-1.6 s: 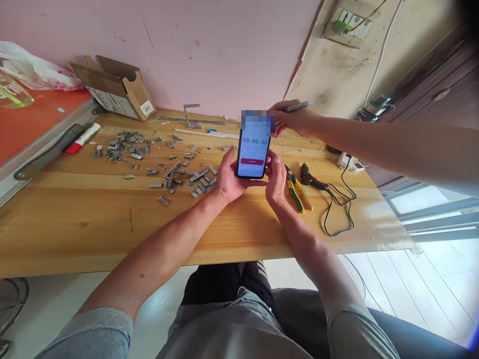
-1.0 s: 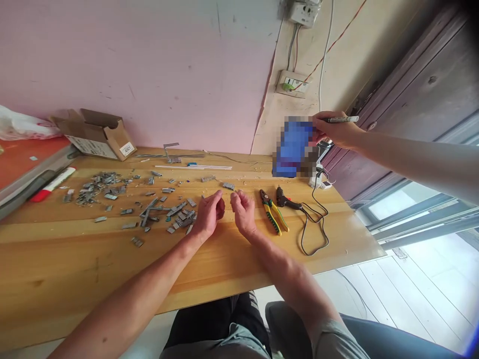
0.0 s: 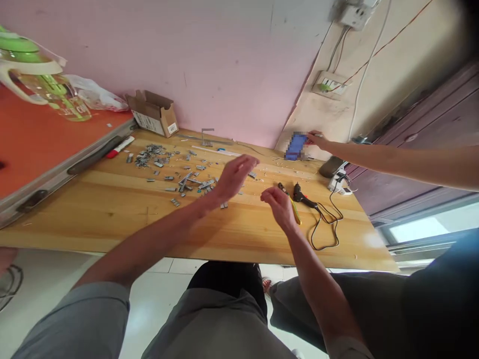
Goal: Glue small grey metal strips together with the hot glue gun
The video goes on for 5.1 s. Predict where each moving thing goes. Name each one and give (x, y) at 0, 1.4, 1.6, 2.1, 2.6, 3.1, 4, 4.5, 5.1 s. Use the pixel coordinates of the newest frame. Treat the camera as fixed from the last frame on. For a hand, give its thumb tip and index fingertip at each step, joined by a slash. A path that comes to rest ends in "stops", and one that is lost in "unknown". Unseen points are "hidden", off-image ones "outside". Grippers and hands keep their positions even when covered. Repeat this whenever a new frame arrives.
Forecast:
black hot glue gun: (300, 196) (300, 196) (300, 196) (300, 196) (307, 191) (308, 176) (268, 188) stops
angled grey metal strip assembly: (186, 179) (186, 179) (186, 179) (186, 179) (186, 179) (188, 181) (177, 173) (154, 171) (150, 172)
left hand: (255, 160)/(259, 166) (219, 226)/(211, 233) (218, 226)/(210, 233) (223, 227)/(212, 234) (183, 176)/(183, 176) (188, 180)/(188, 182) (179, 173)/(177, 174) (153, 170)/(151, 172) (224, 181)/(227, 177)
right hand: (264, 194)/(262, 198) (296, 190)/(295, 186) (308, 199)/(306, 193) (306, 204)/(304, 196) (309, 199)/(310, 192) (303, 183)/(308, 179) (269, 194)/(269, 191) stops

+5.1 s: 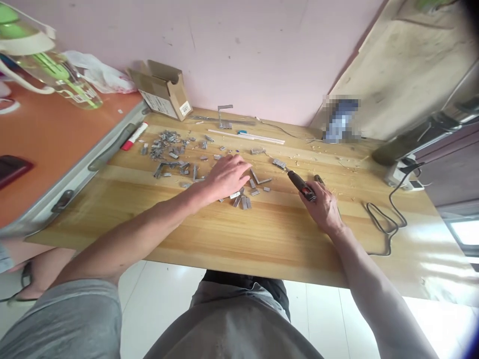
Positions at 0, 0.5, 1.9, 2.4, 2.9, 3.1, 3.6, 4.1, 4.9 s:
black hot glue gun: (301, 185) (298, 188) (298, 193) (340, 193) stops
L-shaped grey metal strip: (257, 181) (263, 187) (262, 205) (263, 211) (262, 211) stops
left hand: (247, 175)/(250, 170) (255, 184)/(255, 187) (254, 205)/(256, 204) (257, 212)/(259, 209) (259, 210)/(258, 212) (259, 210)/(260, 211) (258, 210)/(260, 208) (263, 207)/(259, 207) (263, 209)/(260, 208)
right hand: (302, 193)/(300, 187) (297, 196)/(297, 191) (309, 202)/(303, 189) (351, 202)/(345, 191) (269, 215)/(270, 214) (272, 213)/(270, 213) (267, 210)/(264, 210) (285, 198)/(282, 199) (325, 184)/(318, 183)

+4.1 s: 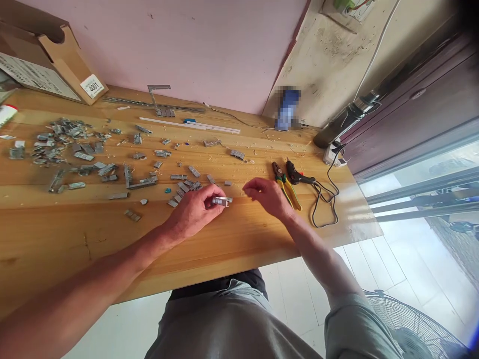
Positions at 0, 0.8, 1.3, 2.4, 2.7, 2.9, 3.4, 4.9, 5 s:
L-shaped grey metal strip: (222, 201) (225, 203) (218, 196) (227, 163) (216, 161) stops
short grey metal strip: (212, 143) (212, 143) (212, 143) (212, 143) (212, 143) (212, 143) (211, 138) (210, 165) (201, 165)
left hand: (226, 203)/(223, 202) (227, 204)/(224, 204) (225, 199)/(223, 194) (162, 151)/(166, 153) (174, 159)/(176, 162) (181, 151)/(186, 152) (192, 149)/(193, 148) (212, 168)/(215, 166) (204, 169)/(205, 167)
right hand: (248, 188)/(246, 190) (282, 169)/(276, 169) (228, 195)/(227, 190) (233, 170)/(230, 170) (221, 167)/(219, 165) (230, 153)/(225, 152) (221, 139)/(217, 140) (223, 157)/(224, 166) (224, 152)/(224, 156)

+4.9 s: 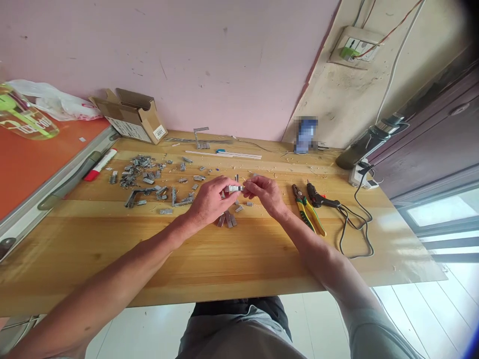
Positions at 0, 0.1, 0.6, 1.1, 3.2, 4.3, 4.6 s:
short grey metal strip: (234, 188) (227, 189) (214, 187) (209, 175) (213, 174) hidden hidden
left hand: (236, 191)/(239, 189) (230, 192)/(230, 190) (218, 191)/(219, 189) (220, 180)/(219, 178) (217, 179)/(212, 178) (197, 167)/(201, 167) (198, 164)/(203, 162)
right hand: (245, 182)/(246, 189) (246, 177)/(246, 180) (243, 156)/(240, 156) (234, 161)/(233, 161) (307, 194)/(301, 195) (244, 181)/(242, 184) (230, 164)/(226, 167)

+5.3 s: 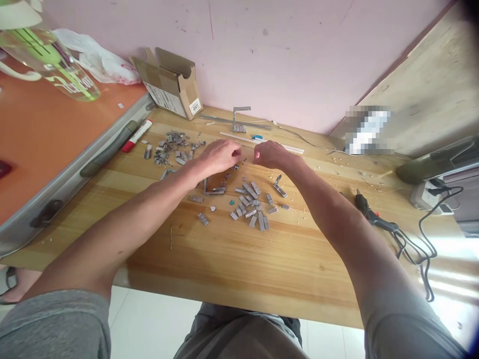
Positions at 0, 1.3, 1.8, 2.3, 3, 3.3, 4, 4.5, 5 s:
small teal plastic bit: (232, 202) (234, 205) hidden hidden hidden hidden hidden (256, 163) (256, 163)
left hand: (238, 158)/(238, 159) (228, 204)/(228, 208) (221, 199)/(226, 201) (256, 161)/(258, 162) (235, 176)/(233, 182) (210, 210)/(209, 213) (257, 159)/(260, 163) (251, 160)/(252, 160) (192, 198)/(194, 200)
right hand: (256, 163)/(255, 163) (276, 222)/(276, 228) (276, 221)/(275, 226) (277, 221)/(276, 225) (278, 222)/(276, 225) (274, 224)/(273, 226) (279, 220)/(278, 224) (280, 221)/(277, 223) (276, 224)/(272, 225)

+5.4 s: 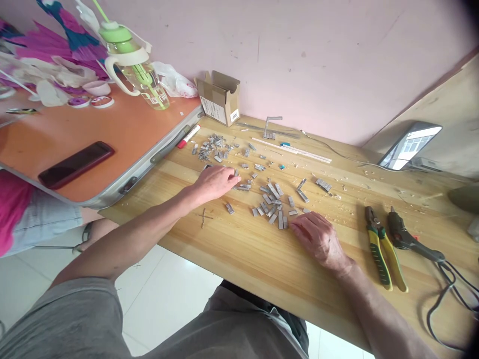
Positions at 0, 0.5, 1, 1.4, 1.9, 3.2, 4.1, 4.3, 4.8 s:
L-shaped grey metal strip: (239, 183) (234, 189) (248, 193) (258, 190) (259, 196) (258, 202) (266, 209) (253, 206) (248, 192)
left hand: (238, 178)/(227, 187) (233, 186)/(227, 190) (243, 189)/(240, 193) (264, 203)/(259, 193) (263, 204)/(258, 199) (262, 210)/(257, 206) (267, 222)/(261, 218) (257, 205)/(252, 204) (250, 192)/(255, 189)
right hand: (294, 226)/(289, 226) (295, 227)/(292, 228) (266, 217)/(267, 208) (256, 201)/(255, 197) (269, 199)/(268, 200) (388, 227)/(382, 226) (267, 227)/(264, 222) (264, 230)/(263, 227) (291, 210)/(286, 209)

